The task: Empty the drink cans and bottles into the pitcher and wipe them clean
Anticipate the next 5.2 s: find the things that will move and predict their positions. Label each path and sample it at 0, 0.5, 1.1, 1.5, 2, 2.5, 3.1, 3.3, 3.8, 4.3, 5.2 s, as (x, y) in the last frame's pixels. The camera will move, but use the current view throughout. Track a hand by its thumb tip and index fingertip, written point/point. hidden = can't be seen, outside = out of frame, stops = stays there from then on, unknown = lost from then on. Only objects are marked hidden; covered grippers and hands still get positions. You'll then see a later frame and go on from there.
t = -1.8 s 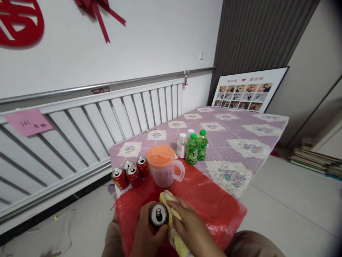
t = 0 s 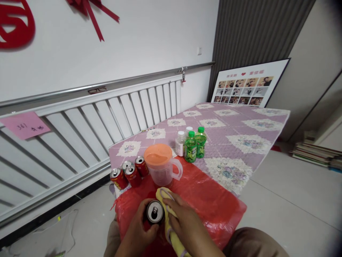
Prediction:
yellow striped cloth: (170, 223) (171, 225) (168, 222) (171, 228) (170, 225) (172, 229) (168, 225) (170, 222) (172, 229) stops
left hand: (154, 226)/(155, 201) (158, 220)/(150, 198) (155, 223)/(154, 199) (152, 225)/(151, 197) (152, 226)/(152, 199) (149, 225)/(152, 195) (152, 221)/(152, 200) (151, 223)/(153, 200) (151, 223)/(152, 200) stops
right hand: (173, 216)/(159, 196) (175, 220)/(161, 199) (171, 214)/(158, 194) (176, 223)/(161, 201) (171, 217)/(158, 197) (176, 224)/(162, 202) (170, 217)/(158, 198) (169, 210)/(157, 195) (175, 227)/(161, 207) (172, 216)/(159, 200) (174, 223)/(160, 203)

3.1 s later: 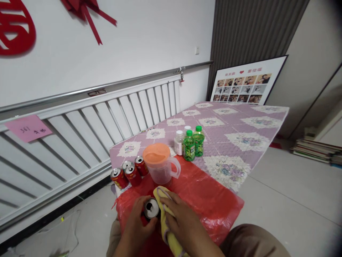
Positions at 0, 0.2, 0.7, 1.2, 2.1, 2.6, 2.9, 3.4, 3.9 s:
right hand: (168, 214)/(157, 196) (168, 207)/(156, 193) (173, 223)/(160, 204) (170, 213)/(158, 198) (172, 219)/(160, 201) (170, 217)/(160, 198) (166, 214)/(156, 196) (166, 210)/(155, 193) (167, 211)/(156, 194)

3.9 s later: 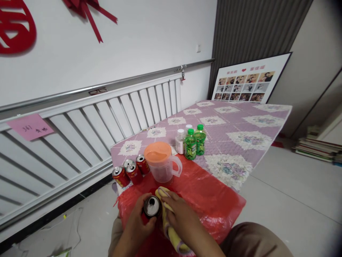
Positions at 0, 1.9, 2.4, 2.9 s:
right hand: (169, 209)/(157, 193) (172, 213)/(161, 201) stops

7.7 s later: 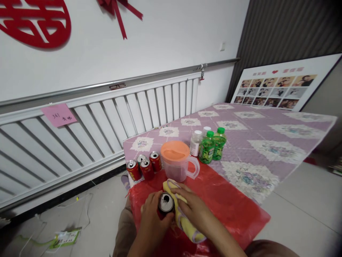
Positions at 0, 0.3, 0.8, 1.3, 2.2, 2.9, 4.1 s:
yellow striped cloth: (182, 214) (184, 217) (184, 224) (184, 225) (184, 224) (182, 219) (183, 223)
right hand: (179, 200)/(168, 190) (177, 201)/(165, 193) (184, 213)/(171, 199) (181, 208)/(170, 194) (183, 212)/(171, 196) (182, 206)/(172, 191) (183, 212)/(173, 196)

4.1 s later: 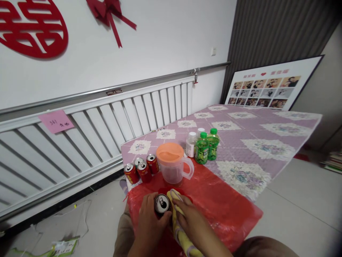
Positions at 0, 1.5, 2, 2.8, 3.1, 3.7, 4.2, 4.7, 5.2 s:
left hand: (165, 211)/(159, 194) (160, 217)/(163, 194) (161, 217)/(163, 194) (162, 217)/(162, 195) (164, 214)/(160, 194) (164, 213)/(162, 196) (163, 215)/(164, 195) (161, 217)/(166, 195) (165, 210)/(160, 196)
right hand: (179, 211)/(170, 197) (176, 204)/(167, 191) (177, 206)/(168, 192) (179, 214)/(171, 198) (179, 213)/(170, 197) (177, 209)/(169, 195) (177, 207)/(169, 193) (180, 213)/(170, 196) (178, 213)/(170, 197)

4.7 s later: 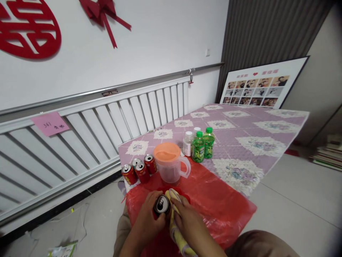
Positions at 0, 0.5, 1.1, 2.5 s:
left hand: (159, 216)/(164, 194) (163, 209)/(158, 195) (161, 217)/(163, 194) (164, 213)/(157, 196)

